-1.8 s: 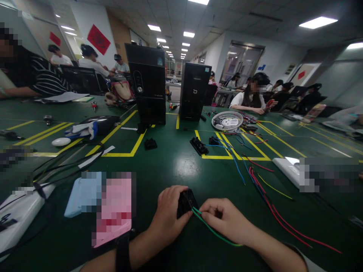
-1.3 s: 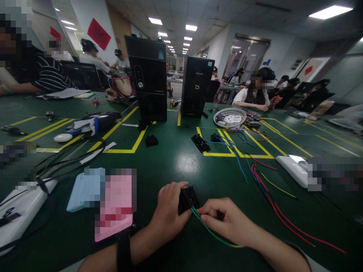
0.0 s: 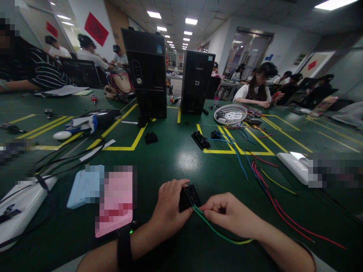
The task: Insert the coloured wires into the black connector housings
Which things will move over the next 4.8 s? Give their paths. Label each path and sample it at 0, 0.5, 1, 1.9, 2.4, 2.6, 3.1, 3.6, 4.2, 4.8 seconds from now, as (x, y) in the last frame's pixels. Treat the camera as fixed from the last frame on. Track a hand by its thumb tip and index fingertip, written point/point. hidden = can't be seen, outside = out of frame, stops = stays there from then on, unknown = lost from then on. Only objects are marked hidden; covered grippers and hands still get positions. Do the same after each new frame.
short green wire: (200, 211) (201, 211) (201, 212) (217, 210) (218, 212) (218, 210) (200, 211) (203, 207) (218, 207) (218, 210)
right hand: (202, 214)/(202, 219) (203, 214)/(204, 221) (206, 216)/(203, 214) (207, 211)/(202, 211) (209, 213)/(202, 213) (208, 210)/(202, 211) (208, 216)/(206, 218) (207, 208)/(210, 214) (208, 207)/(208, 211) (209, 211)/(207, 215)

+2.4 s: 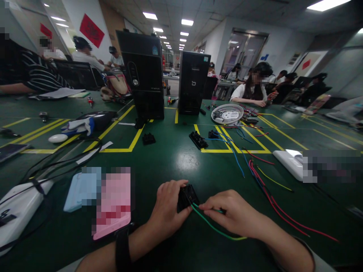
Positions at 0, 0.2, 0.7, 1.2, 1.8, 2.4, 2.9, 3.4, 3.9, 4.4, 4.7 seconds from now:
short green wire: (216, 210) (216, 209) (198, 210) (201, 205) (215, 205) (215, 209) (215, 212) (215, 209) (214, 207) (201, 211) (198, 205)

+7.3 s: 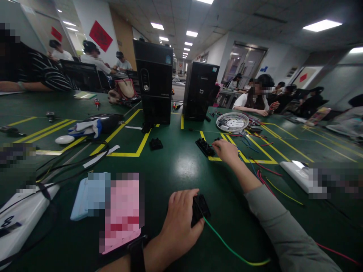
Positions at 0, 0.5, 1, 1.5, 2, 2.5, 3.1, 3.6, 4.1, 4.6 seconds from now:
green wire with yellow end: (231, 250) (231, 250) (232, 249) (232, 248) (233, 249) (268, 237) (267, 224) (263, 217) (258, 216) (253, 214)
right hand: (214, 146)/(212, 146) (212, 147)/(211, 147) (211, 147)/(207, 145) (210, 147)/(207, 145) (213, 195)/(203, 195) (211, 219)/(205, 212) (215, 216)/(208, 216) (214, 220)/(207, 217) (212, 222)/(207, 220) (212, 221)/(206, 216)

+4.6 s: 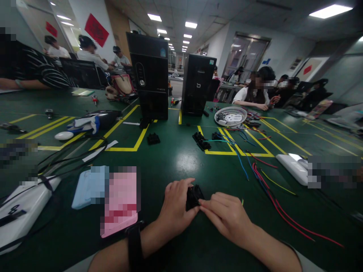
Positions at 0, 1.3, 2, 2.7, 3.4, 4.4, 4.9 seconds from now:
green wire with yellow end: (242, 202) (252, 199) (254, 201) (246, 200) (250, 197) (220, 144) (212, 143)
right hand: (205, 208)/(199, 205) (209, 210)/(205, 209) (212, 204)/(208, 204) (210, 209)/(204, 206) (210, 209)/(207, 209) (221, 146)/(218, 145) (214, 145)/(212, 144)

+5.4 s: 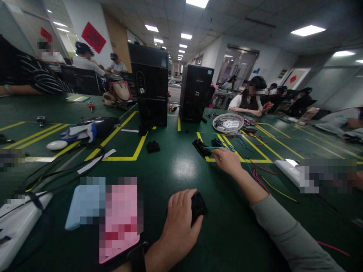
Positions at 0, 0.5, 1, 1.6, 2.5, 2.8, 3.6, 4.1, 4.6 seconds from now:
black connector housing: (199, 206) (199, 206) (199, 206) (199, 206) (198, 202) (199, 203) (196, 203) (188, 190) (169, 131)
green wire with yellow end: (211, 151) hidden hidden hidden hidden hidden hidden (236, 179) (236, 179)
left hand: (195, 214)/(198, 192) (196, 215)/(198, 192) (196, 215)/(198, 193) (195, 215)/(199, 192) (197, 217)/(198, 194) (196, 217)/(198, 194) (196, 216)/(197, 191) (189, 206)/(187, 185) (189, 212)/(198, 205)
right hand: (215, 154)/(212, 151) (212, 154)/(207, 149) (211, 154)/(207, 149) (211, 154)/(207, 150) (212, 155)/(208, 150) (210, 155)/(207, 150) (209, 158)/(206, 149) (195, 217)/(189, 206) (211, 167)/(208, 159)

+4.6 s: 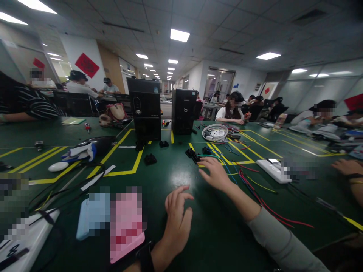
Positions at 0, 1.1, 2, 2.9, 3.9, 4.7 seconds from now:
black connector housing with blue wires: (206, 150) (208, 148) (193, 182) (194, 205) stops
left hand: (186, 208)/(192, 201) (188, 209)/(193, 201) (192, 205)/(179, 183) (192, 211)/(192, 194) (192, 212)/(194, 194) (194, 211)/(197, 196)
right hand: (201, 170)/(198, 163) (215, 144)/(216, 144) (218, 176)/(214, 175) (212, 216)/(210, 218) (208, 210)/(203, 206) (211, 180)/(207, 177)

